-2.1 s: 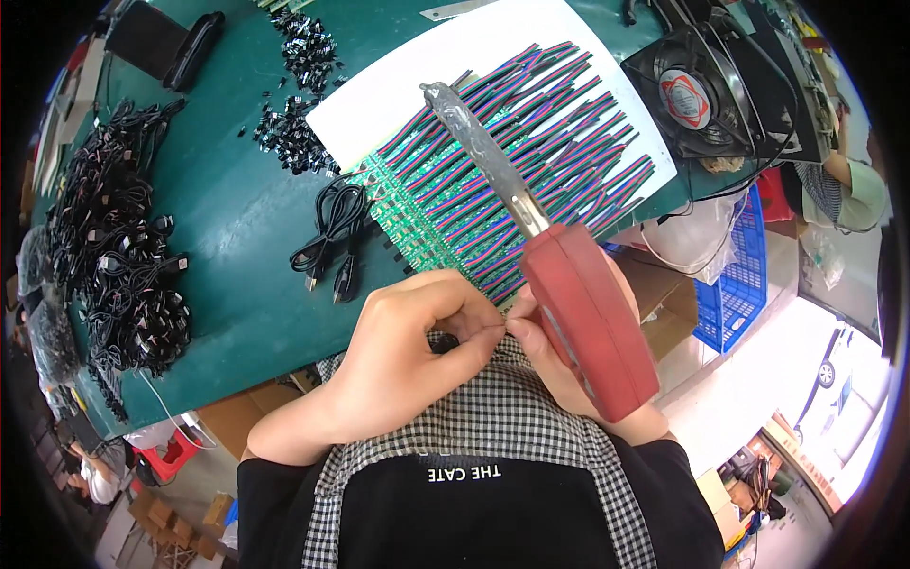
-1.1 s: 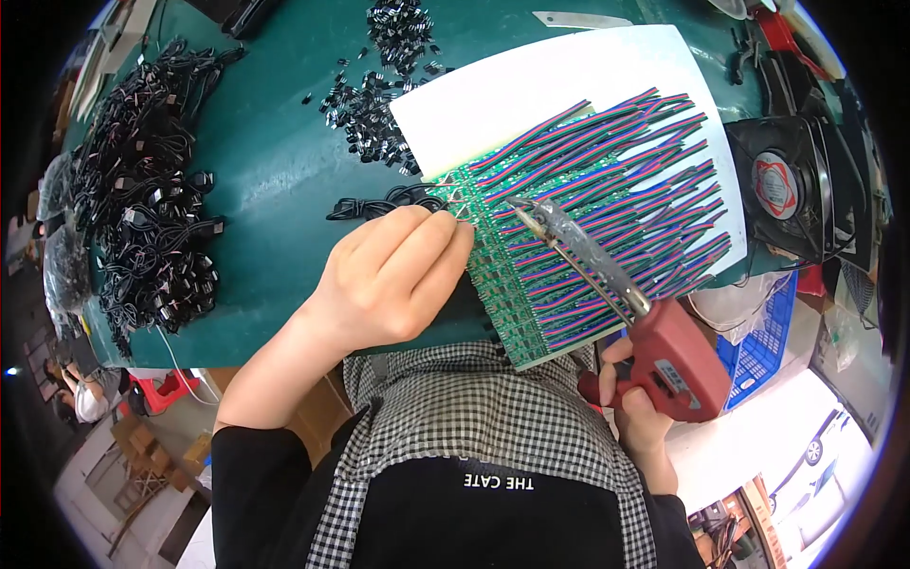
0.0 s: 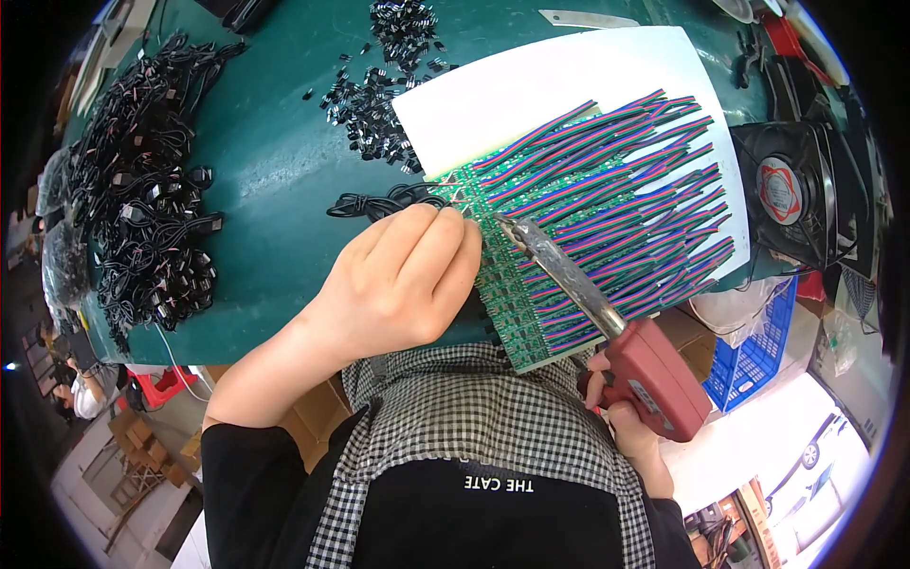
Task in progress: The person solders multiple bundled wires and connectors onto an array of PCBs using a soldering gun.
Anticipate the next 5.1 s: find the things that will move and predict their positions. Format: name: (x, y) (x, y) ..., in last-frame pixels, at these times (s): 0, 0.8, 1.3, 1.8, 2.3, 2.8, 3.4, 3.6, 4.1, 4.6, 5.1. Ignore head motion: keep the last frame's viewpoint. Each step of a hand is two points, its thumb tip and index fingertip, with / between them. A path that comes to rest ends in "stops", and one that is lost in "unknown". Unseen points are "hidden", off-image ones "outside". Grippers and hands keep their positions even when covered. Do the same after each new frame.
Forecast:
red soldering gun: (633, 346) (620, 354) (678, 336) (678, 316) (678, 327) (682, 327) (676, 336) (674, 341) (628, 325) (670, 312) (669, 305)
bundled black USB cable: hidden hidden hidden hidden hidden (295, 236) (311, 244) (362, 287) (508, 397) (502, 377) (500, 375)
left hand: (440, 247)/(457, 225) (451, 249)/(473, 234) (462, 284)/(470, 257) (151, 259)/(132, 262) (190, 230)/(190, 228) (253, 236)/(241, 225) (313, 199)/(322, 197) (403, 263)/(407, 263) (553, 382)/(545, 380) (555, 383)/(547, 376) (553, 380)/(551, 371)
right hand: (581, 401)/(606, 339) (576, 399)/(587, 367) (650, 404)/(650, 340) (657, 381)/(661, 317) (652, 393)/(657, 329) (656, 395)/(666, 326) (650, 405)/(648, 338) (648, 414)/(652, 341) (557, 388)/(610, 311) (584, 385)/(623, 329) (580, 379)/(622, 319)

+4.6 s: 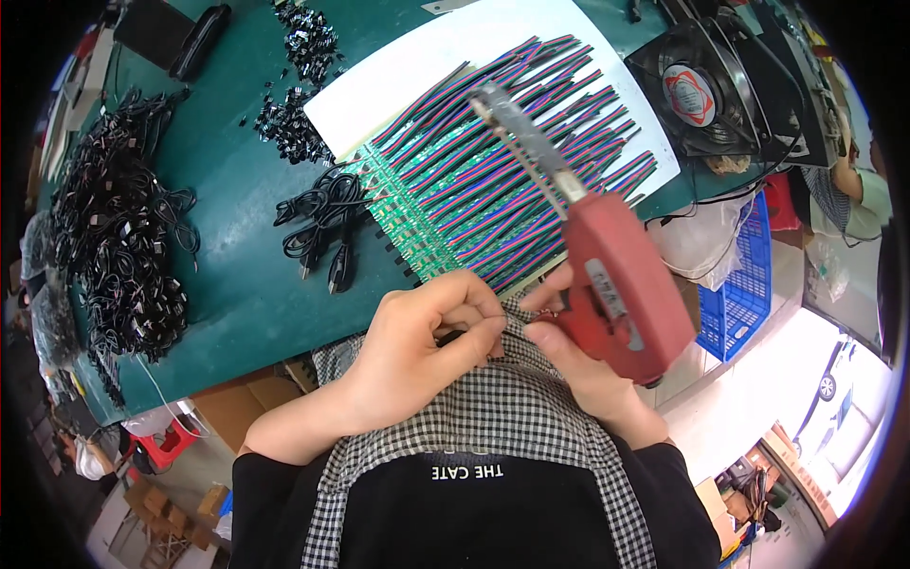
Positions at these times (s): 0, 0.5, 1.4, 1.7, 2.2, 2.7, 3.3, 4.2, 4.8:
red soldering gun: (597, 228) (595, 222) (625, 250) (590, 291) (579, 294) (582, 289) (585, 289) (613, 278) (615, 264)
bundled black USB cable: (451, 337) (446, 334) (374, 248) hidden hidden hidden hidden hidden (382, 273)
left hand: (497, 327)/(488, 322) (492, 321)/(489, 314) (387, 225)/(376, 224) (392, 213)/(377, 209) (390, 212)/(379, 210) (389, 210)/(378, 210) (388, 225)/(384, 214) (391, 216)/(385, 212) (203, 261)/(201, 242)
right hand: (530, 325)/(551, 255) (524, 319)/(550, 248) (583, 342)/(589, 270) (555, 362)/(567, 289) (548, 365)/(554, 308) (550, 362)/(560, 277) (566, 369)/(569, 277) (595, 352)/(583, 296) (606, 342)/(592, 283)

